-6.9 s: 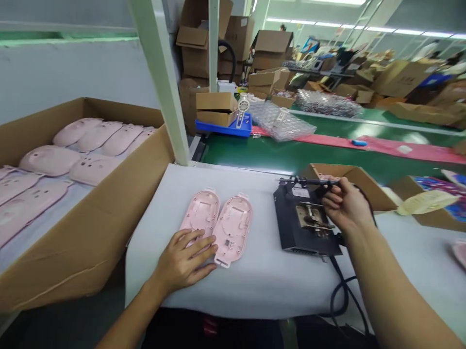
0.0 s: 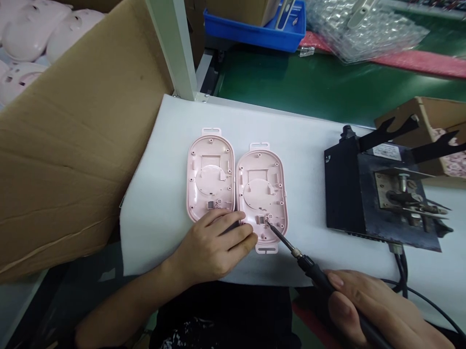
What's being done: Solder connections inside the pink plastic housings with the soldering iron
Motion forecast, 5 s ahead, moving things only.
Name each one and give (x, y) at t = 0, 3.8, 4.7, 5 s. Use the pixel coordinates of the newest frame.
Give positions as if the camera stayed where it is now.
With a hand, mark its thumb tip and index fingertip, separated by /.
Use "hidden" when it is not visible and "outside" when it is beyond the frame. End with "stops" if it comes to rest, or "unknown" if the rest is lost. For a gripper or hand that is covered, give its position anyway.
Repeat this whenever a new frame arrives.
black soldering iron: (320, 279) (246, 265) (246, 266) (248, 261)
pink plastic housing: (261, 197) (265, 187) stops
left hand: (247, 239)/(255, 236) (209, 230)/(214, 234) (213, 233)/(217, 234) (213, 231)/(218, 232)
right hand: (334, 295)/(331, 286) (260, 270)/(253, 276) (249, 263)/(245, 266) (253, 262)/(249, 266)

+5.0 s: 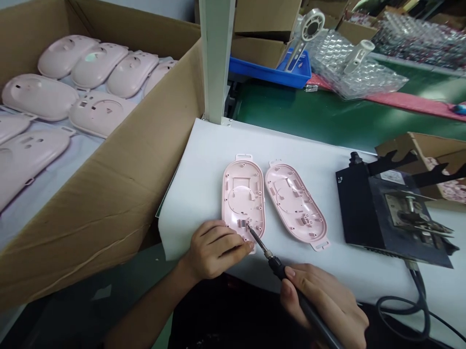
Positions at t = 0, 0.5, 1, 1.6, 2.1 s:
black soldering iron: (284, 273) (283, 274) (283, 273) (283, 274) (298, 290)
right hand: (288, 274)/(289, 277) (288, 275)/(288, 279) (286, 276)/(286, 278) (287, 276)/(287, 279) (304, 295)/(302, 290)

